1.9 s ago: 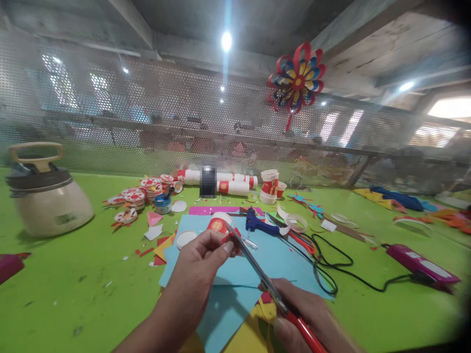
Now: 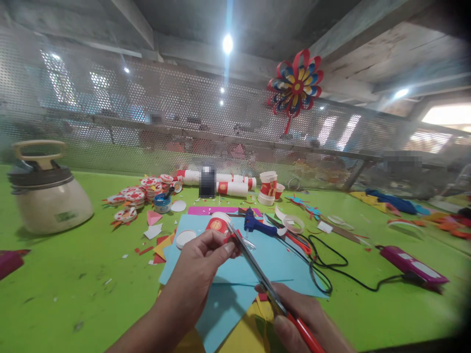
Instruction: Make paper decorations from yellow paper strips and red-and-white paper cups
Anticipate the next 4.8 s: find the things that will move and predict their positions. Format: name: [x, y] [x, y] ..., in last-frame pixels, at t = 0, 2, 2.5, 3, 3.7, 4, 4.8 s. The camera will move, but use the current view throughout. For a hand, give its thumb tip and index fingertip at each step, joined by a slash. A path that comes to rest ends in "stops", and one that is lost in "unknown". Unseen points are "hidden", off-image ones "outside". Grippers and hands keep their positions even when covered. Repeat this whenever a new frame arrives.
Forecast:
large scissors with red and yellow handles: [278, 302] hidden hidden [278, 300] [259, 252] [253, 239] [262, 233]
small red paper piece: [234, 238] [237, 240] [237, 241] [235, 244] [242, 270] [241, 264] [242, 249]
left hand: [238, 241]/[234, 251] [239, 245]/[233, 254] [240, 245]/[235, 253] [238, 242]/[234, 249] [252, 282]/[249, 282] [248, 272]/[245, 276] [247, 250]/[247, 263]

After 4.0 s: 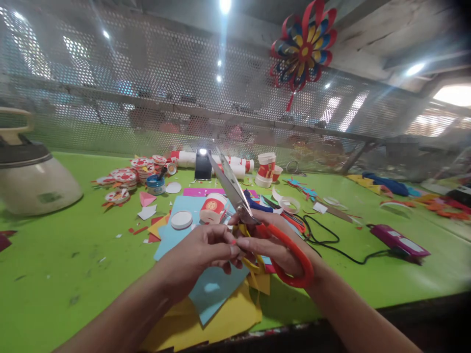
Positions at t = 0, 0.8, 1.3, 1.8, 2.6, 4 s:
large scissors with red and yellow handles: [248, 218] [258, 212] [258, 212] [278, 267] [272, 271] [266, 270]
small red paper piece: [235, 242] [236, 228] [236, 228] [230, 219] [227, 219] [225, 219]
left hand: [242, 250]/[239, 254] [242, 229]/[242, 241] [241, 231]/[241, 242] [234, 222]/[230, 231] [233, 222]/[233, 230] [231, 220]/[229, 230]
right hand: [239, 242]/[230, 227] [242, 226]/[242, 213] [243, 224]/[239, 211] [277, 291]/[259, 274] [267, 296]/[247, 270] [263, 294]/[242, 273]

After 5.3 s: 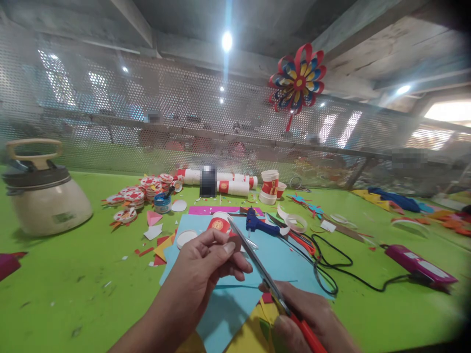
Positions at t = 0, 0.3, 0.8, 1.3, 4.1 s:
large scissors with red and yellow handles: [278, 297] [279, 266] [253, 241] [256, 241] hidden
small red paper piece: [234, 241] [234, 242] [242, 264] [243, 257] [229, 237]
left hand: [238, 242]/[239, 253] [237, 240]/[238, 252] [249, 265]/[245, 273] [250, 262]/[246, 264] [232, 238]/[232, 244]
right hand: [271, 321]/[254, 299] [273, 280]/[264, 279] [247, 266]/[232, 247] [247, 257]/[237, 244] unknown

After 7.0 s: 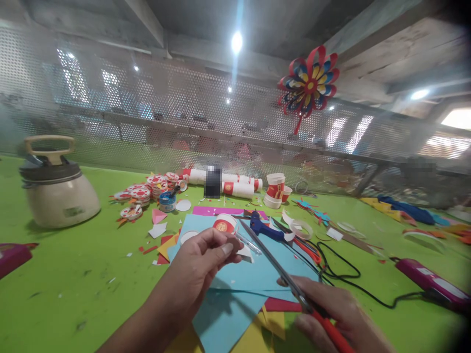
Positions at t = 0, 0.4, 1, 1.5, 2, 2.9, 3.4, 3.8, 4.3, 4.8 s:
large scissors with red and yellow handles: [302, 298] [264, 285] [250, 284] stops
small red paper piece: [234, 243] [234, 242] [236, 244] [239, 255] [241, 254] [241, 251] [241, 251] [242, 254] [245, 253] [240, 257]
left hand: [239, 243]/[232, 253] [239, 240]/[234, 251] [242, 244]/[237, 252] [254, 259]/[243, 265] [252, 258]/[242, 262] [243, 252]/[240, 259] [245, 252]/[242, 260] [246, 260]/[246, 260] [250, 254]/[246, 262] [228, 231]/[228, 249]
right hand: [289, 312]/[276, 294] [268, 307]/[261, 289] [262, 264]/[252, 259] [239, 255]/[242, 263] [241, 250]/[245, 259] stops

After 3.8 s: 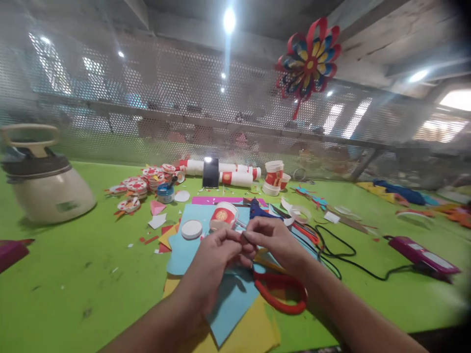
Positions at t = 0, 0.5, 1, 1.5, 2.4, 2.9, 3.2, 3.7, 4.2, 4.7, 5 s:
left hand: [248, 244]/[248, 244] [252, 238]/[247, 246] [228, 217]/[229, 234] unknown

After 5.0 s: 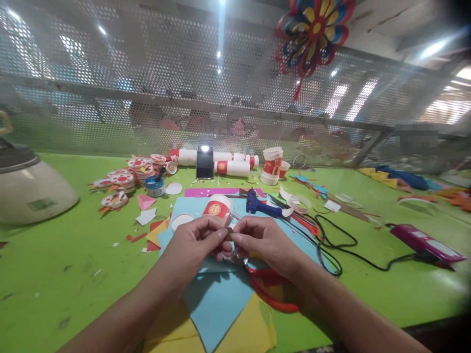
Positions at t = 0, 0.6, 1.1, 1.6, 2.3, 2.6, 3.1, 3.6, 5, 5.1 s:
left hand: [232, 231]/[230, 238] [217, 216]/[215, 225] [234, 269]/[225, 281] [228, 231]/[231, 232] [233, 235]/[246, 229] [231, 236]/[245, 228] [229, 239]/[242, 232] [231, 232]/[236, 233] [232, 234]/[229, 240] [232, 234]/[229, 241]

